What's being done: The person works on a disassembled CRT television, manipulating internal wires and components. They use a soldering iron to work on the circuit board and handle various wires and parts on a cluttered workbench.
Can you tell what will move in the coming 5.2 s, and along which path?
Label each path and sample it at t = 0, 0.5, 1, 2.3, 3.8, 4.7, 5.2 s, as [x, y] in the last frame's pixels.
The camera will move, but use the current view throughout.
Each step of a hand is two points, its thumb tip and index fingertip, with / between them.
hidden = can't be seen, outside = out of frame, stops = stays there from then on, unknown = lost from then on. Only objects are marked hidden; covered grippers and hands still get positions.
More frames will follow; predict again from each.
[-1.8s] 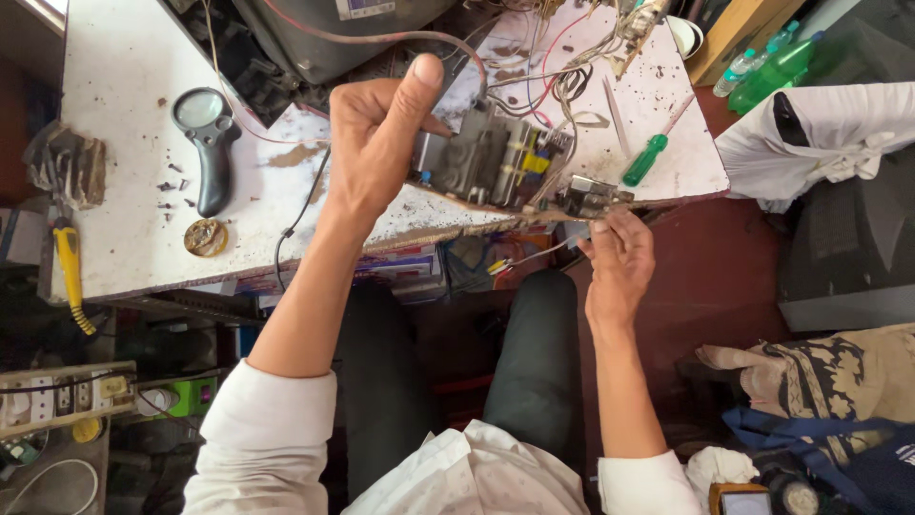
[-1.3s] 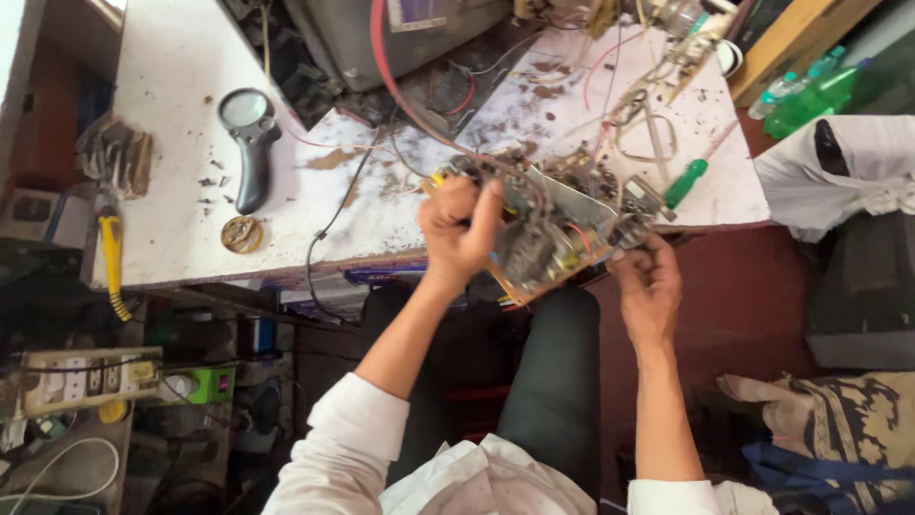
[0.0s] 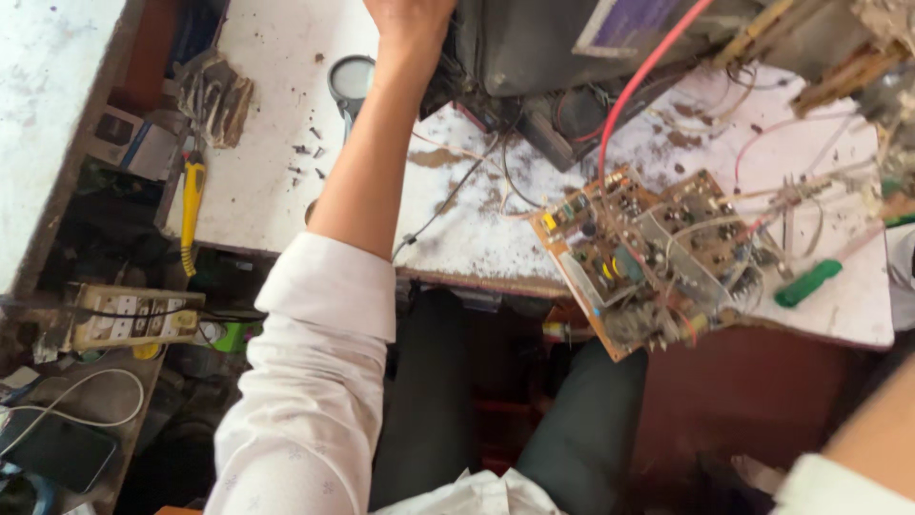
TV main circuit board: [650, 260] [650, 260] [650, 260] [686, 327] [665, 318] [652, 308] [639, 301]
opened CRT television: [629, 57] [652, 57] [674, 56] [761, 113] stops
beige wire with white connector: hidden hidden hidden hidden [728, 192] [744, 268] [748, 234]

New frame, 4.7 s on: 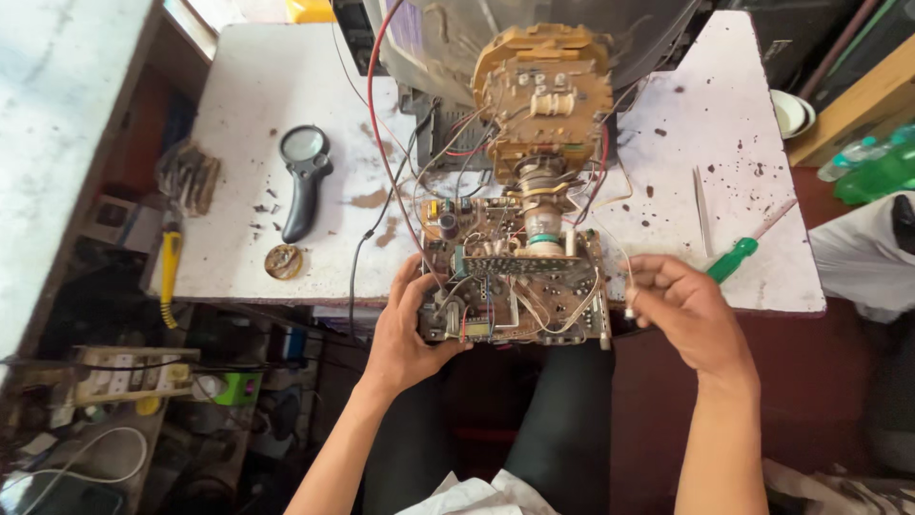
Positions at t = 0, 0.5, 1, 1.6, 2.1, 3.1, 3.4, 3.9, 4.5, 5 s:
beige wire with white connector: [618, 236] [620, 208] [623, 181] [624, 186] [624, 183] [620, 107] [698, 140] [656, 164] [641, 174] [633, 177]
right hand: [632, 290]/[624, 273] [613, 243]/[614, 235] [565, 232]/[563, 223] [559, 247]/[561, 227] [562, 251]/[564, 222] [605, 224]/[603, 215] [703, 230]/[699, 216] [614, 260]/[613, 237] [592, 243]/[594, 239] [610, 234]/[595, 233]

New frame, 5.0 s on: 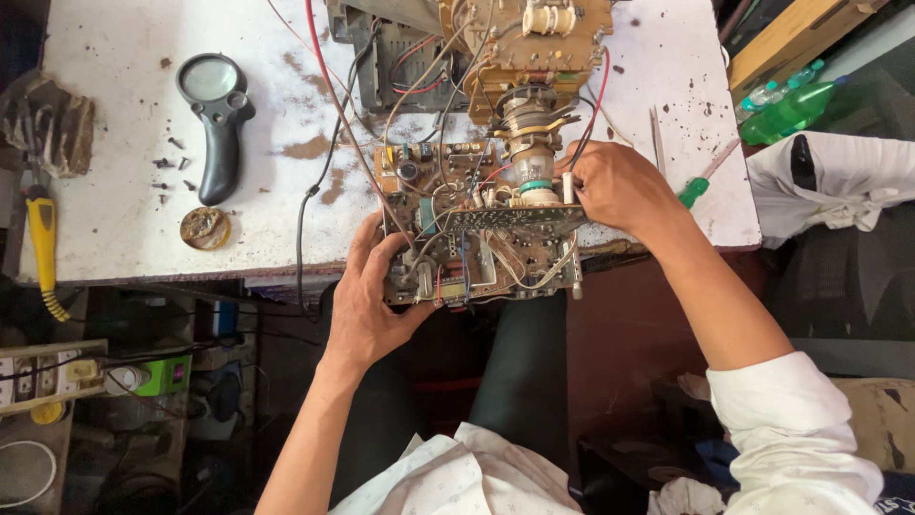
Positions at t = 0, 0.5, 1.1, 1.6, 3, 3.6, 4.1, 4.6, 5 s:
TV main circuit board: [476, 226] [467, 228] [455, 232] [444, 234] [480, 240] [486, 233] [472, 225] [448, 231] [449, 230]
beige wire with white connector: [608, 117] [546, 110] [476, 102] [493, 110] [568, 47] [577, 35] [469, 83] [505, 104] [498, 109]
left hand: [434, 304]/[402, 237] [429, 304]/[399, 239] [424, 307]/[392, 240] [413, 312]/[389, 241] [437, 297]/[402, 234] [442, 301]/[409, 238] [432, 304]/[402, 238] [421, 311]/[392, 241] [419, 312]/[396, 243]
right hand: [584, 180]/[567, 180] [586, 183]/[566, 179] [530, 183]/[526, 166] [570, 133]/[557, 113] [558, 152]/[549, 115] [552, 163]/[553, 156] [569, 105]/[555, 94] [591, 165]/[594, 122] [596, 169]/[604, 129]

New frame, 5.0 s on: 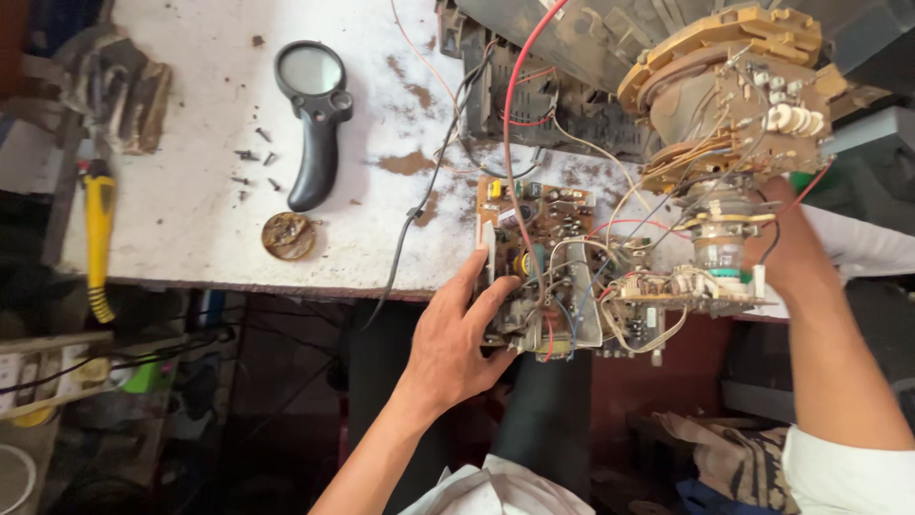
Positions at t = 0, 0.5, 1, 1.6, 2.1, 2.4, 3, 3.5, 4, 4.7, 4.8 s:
beige wire with white connector: [593, 147] [584, 150] [595, 147] [585, 149] [577, 131] [583, 132] [579, 133] [561, 109] stops
red and black wire with connector: [526, 119] [526, 119] [526, 119] [526, 119] [526, 119] [526, 119] [526, 119] [526, 119] [541, 128] [523, 134] [510, 147]
right hand: [689, 225]/[698, 188] [631, 196]/[642, 185] [619, 201]/[617, 197] [598, 189]/[602, 186] [593, 181]/[596, 181] [583, 193]/[594, 198] [576, 197]/[588, 204] [561, 162]/[562, 138] [561, 165]/[559, 157] [525, 182]/[520, 171] [510, 187]/[507, 179]

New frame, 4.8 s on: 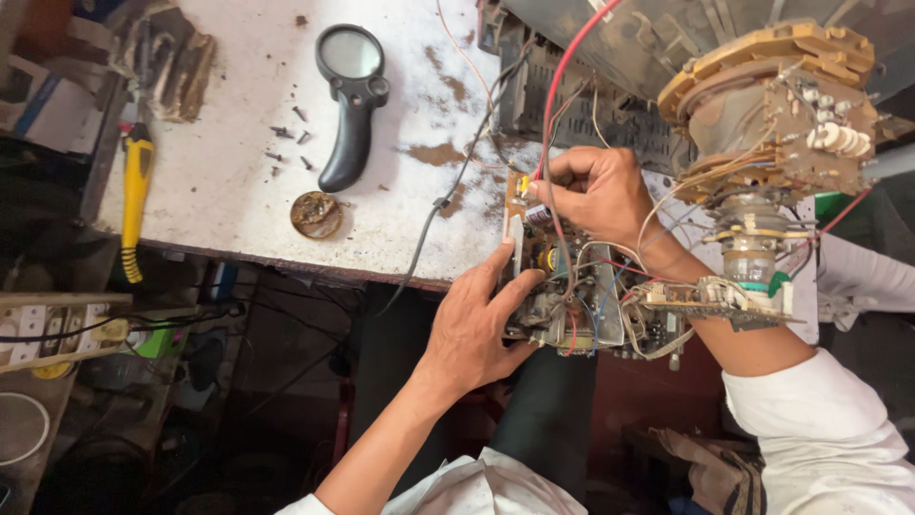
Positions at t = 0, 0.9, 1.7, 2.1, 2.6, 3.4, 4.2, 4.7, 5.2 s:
TV main circuit board: [586, 269] [583, 272] [575, 274] [577, 270] [594, 271] [597, 269] [605, 287] stops
red and black wire with connector: [548, 146] [546, 150] [557, 133] [600, 136] [579, 138] [567, 140] [584, 141] stops
right hand: [541, 186]/[539, 179] [539, 195]/[547, 189] [556, 182]/[556, 186] [609, 179]/[610, 175] [595, 181]/[590, 173] [584, 191]/[583, 177] [571, 181]/[558, 166] [557, 153]/[548, 155] [544, 175]/[540, 166]

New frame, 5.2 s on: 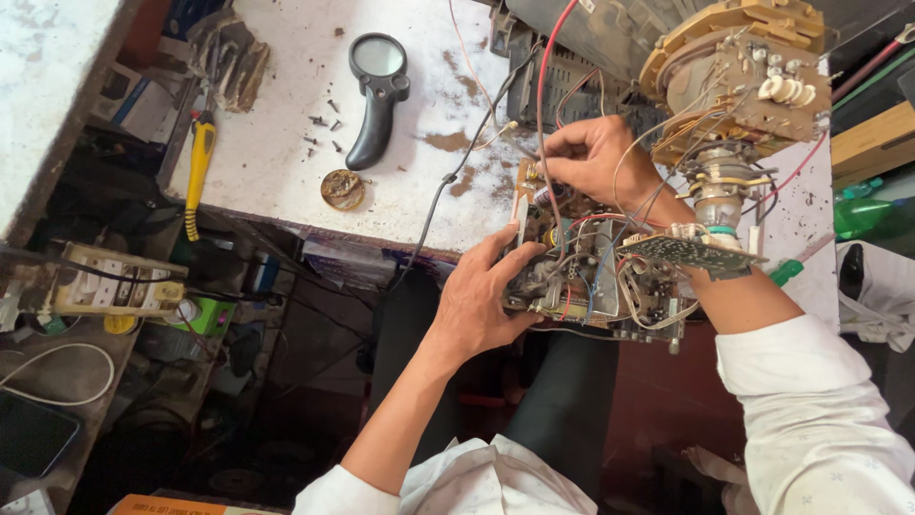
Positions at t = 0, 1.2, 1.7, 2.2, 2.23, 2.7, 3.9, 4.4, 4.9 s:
TV main circuit board: [590, 260] [595, 265] [594, 263] [595, 257] [594, 256] [592, 249] [592, 253] [603, 253] [612, 240]
thin white wire with connector: [472, 72] [472, 72] [470, 66] [531, 95] [534, 96] [553, 92] [563, 92] [571, 81] [571, 81]
left hand: [535, 319]/[538, 244] [539, 322]/[540, 246] [538, 324]/[539, 247] [537, 317]/[539, 245] [536, 316]/[538, 245] [534, 313]/[539, 244] [526, 318]/[538, 247] [547, 318]/[543, 239] [562, 292]/[542, 218]
right hand: [543, 165]/[540, 158] [542, 182]/[539, 167] [524, 140]/[517, 127] [591, 151]/[587, 142] [599, 155]/[595, 146] [623, 184]/[621, 170] [608, 190]/[597, 176] [667, 208]/[663, 176] [710, 332]/[707, 323]

